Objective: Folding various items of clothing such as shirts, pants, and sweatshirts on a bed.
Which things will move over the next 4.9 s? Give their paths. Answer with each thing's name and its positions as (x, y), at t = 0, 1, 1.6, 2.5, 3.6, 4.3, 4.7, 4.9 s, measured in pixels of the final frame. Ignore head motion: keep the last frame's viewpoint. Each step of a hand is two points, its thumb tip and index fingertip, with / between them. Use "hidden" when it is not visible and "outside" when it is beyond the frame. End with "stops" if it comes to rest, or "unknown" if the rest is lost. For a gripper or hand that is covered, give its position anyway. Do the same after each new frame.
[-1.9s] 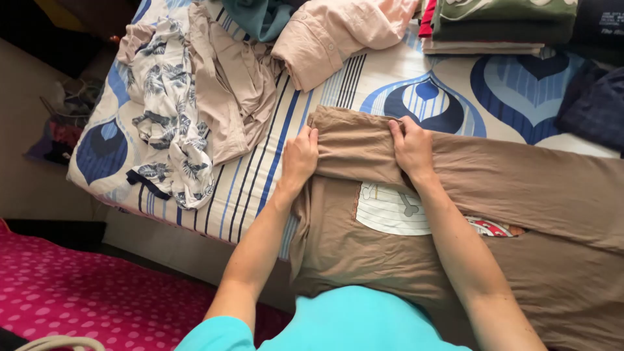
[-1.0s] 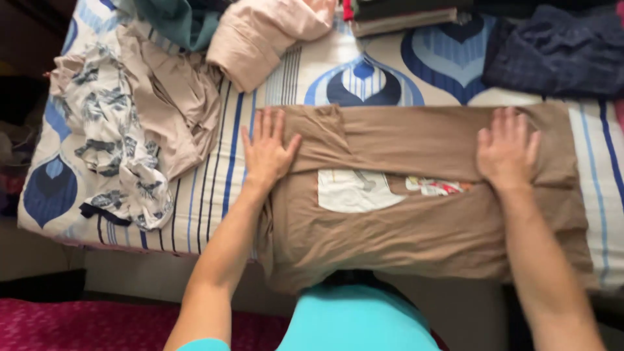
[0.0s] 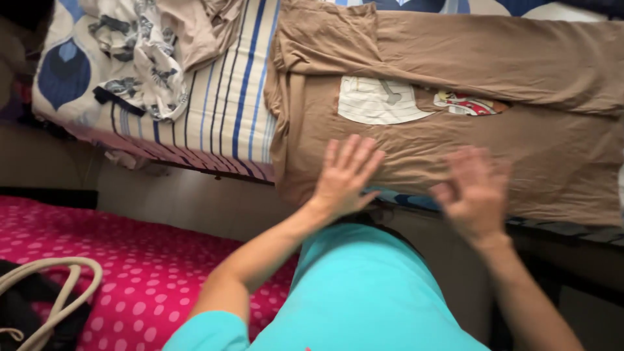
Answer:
brown One Piece T-shirt: (444, 117) (457, 112) (453, 91) (422, 84) (446, 78) (442, 77) (457, 79) (457, 82)
left hand: (377, 194)/(381, 152) (278, 154)/(290, 146) (300, 65)/(296, 35) (269, 114)/(256, 104) (323, 100)/(324, 87) (299, 73)/(286, 65) (344, 105)/(341, 69) (345, 106)/(342, 69)
right hand: (434, 187)/(450, 154) (619, 196)/(608, 193) (565, 104)/(565, 86) (345, 100)/(329, 80) (370, 100)/(365, 79) (363, 107)/(374, 109) (413, 89)/(425, 60) (514, 78)/(534, 52)

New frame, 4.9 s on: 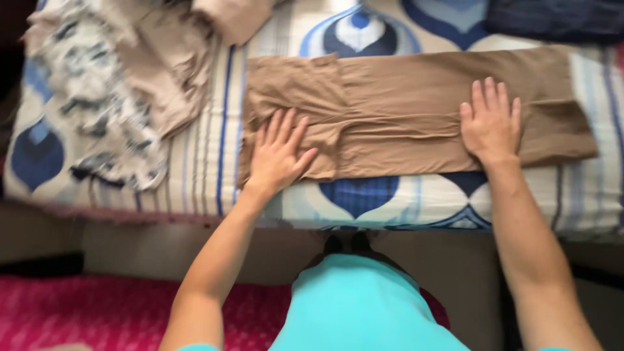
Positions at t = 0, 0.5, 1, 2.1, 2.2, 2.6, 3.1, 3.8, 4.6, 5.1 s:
brown One Piece T-shirt: (414, 117) (417, 126) (414, 119) (387, 128) (378, 124) (366, 123) (272, 141) (294, 134) (299, 124) (363, 50)
left hand: (314, 151)/(305, 118) (479, 178)/(495, 134) (574, 139)/(593, 104) (483, 188)/(484, 142) (489, 190)/(487, 142) (466, 158)/(472, 138) (242, 179)/(220, 161) (289, 131)/(270, 101) (331, 70)/(339, 66) (325, 101)/(325, 98)
right hand: (464, 106)/(477, 81) (549, 96)/(558, 74) outside/(619, 125) (466, 91)/(464, 77) (476, 78)/(483, 63) (465, 39)/(462, 32) (245, 70)/(235, 51) (328, 82)/(333, 58) (349, 143)/(356, 132) (432, 115)/(433, 103)

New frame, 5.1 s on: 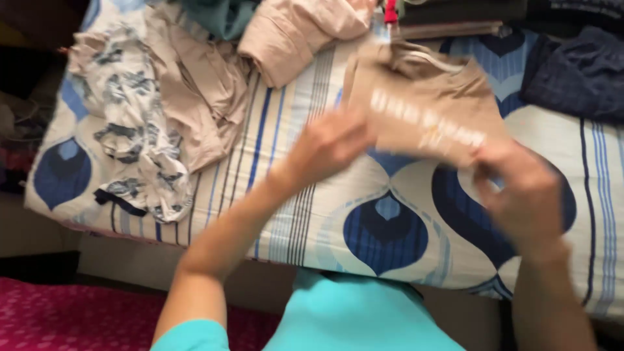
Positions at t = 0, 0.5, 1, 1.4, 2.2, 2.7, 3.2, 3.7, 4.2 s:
brown One Piece T-shirt: (424, 107) (417, 147) (448, 96) outside outside outside stops
white leaf-print T-shirt with navy trim: (132, 122) (132, 122) (132, 122) (132, 122) (132, 122) (132, 122) (132, 122) (132, 122) (143, 85)
left hand: (364, 140)/(366, 139) (365, 147)/(341, 133) (384, 81)/(377, 57) outside outside (349, 127)/(337, 103) (337, 136)/(321, 114) (277, 135)/(269, 124) (164, 127)/(159, 127)
right hand: (474, 167)/(479, 156) (463, 168)/(487, 149) (483, 103)/(490, 71) outside outside (370, 113)/(369, 88) (363, 118)/(360, 93) stops

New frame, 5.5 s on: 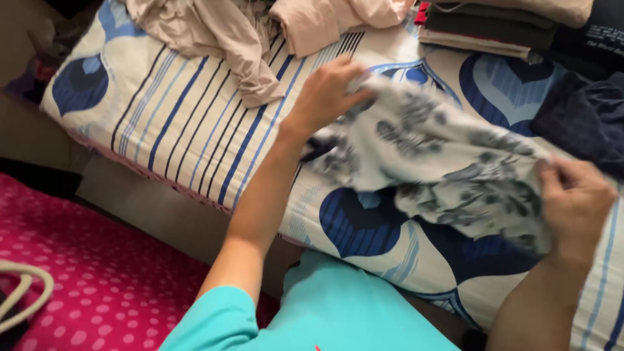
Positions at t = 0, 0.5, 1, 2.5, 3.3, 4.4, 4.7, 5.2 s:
white leaf-print T-shirt with navy trim: (429, 156) (424, 147) (435, 148) (472, 139) (371, 97) (420, 126) (430, 134) (419, 145)
left hand: (374, 93)/(367, 76) (363, 85)/(362, 80) (337, 109)/(338, 110) (369, 168)/(368, 174) (317, 175)/(344, 139) (314, 155)/(322, 144) (300, 143)/(303, 130) (267, 176)/(272, 164)
right hand: (544, 166)/(550, 162) (496, 140)/(497, 136) (447, 168)/(454, 163) outside (431, 165)/(443, 171) (399, 175)/(407, 157) (444, 194)/(445, 178) (490, 219)/(507, 226)

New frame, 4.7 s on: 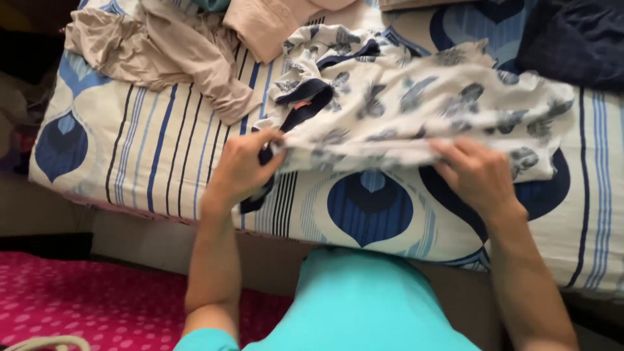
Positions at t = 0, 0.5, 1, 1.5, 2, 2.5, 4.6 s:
white leaf-print T-shirt with navy trim: (409, 107) (405, 124) (410, 115) (398, 121) (392, 125) (402, 123) (415, 81)
left hand: (283, 150)/(283, 136) (261, 190)/(263, 177) (289, 163)/(282, 144) (283, 176)/(283, 157) (263, 180)/(265, 166) (195, 129)/(199, 115) (208, 182)/(223, 179)
right hand: (438, 163)/(434, 147) (491, 175)/(510, 177) (589, 127)/(602, 89) (493, 123)/(514, 116) (558, 130)/(560, 135) outside (617, 194)/(617, 186)

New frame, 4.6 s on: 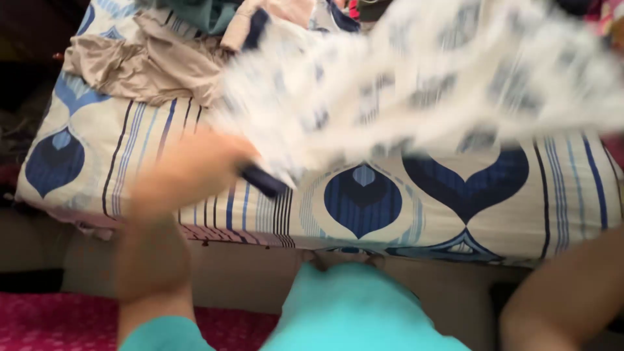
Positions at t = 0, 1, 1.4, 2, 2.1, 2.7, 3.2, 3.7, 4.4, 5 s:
white leaf-print T-shirt with navy trim: (409, 88) (385, 165) (383, 146) (390, 157) (397, 141) (391, 141) (392, 156) (389, 167) (389, 171) (393, 168)
left hand: (231, 168)/(244, 167) (274, 153)/(257, 127) (296, 86)/(281, 75) (316, 62)/(300, 44) (306, 47)/(292, 37) (287, 26)/(283, 24) (256, 130)/(259, 125) (264, 165)/(267, 153) (274, 111)/(268, 103) (322, 127)/(315, 100)
right hand: (581, 191)/(580, 184) (539, 232)/(569, 223) (501, 113)/(522, 102) (509, 85)/(508, 83) (542, 78)/(537, 74) (484, 72)/(488, 67) (512, 161)/(508, 150) (302, 144)/(308, 136) (354, 109)/(359, 98) (501, 126)/(520, 111)

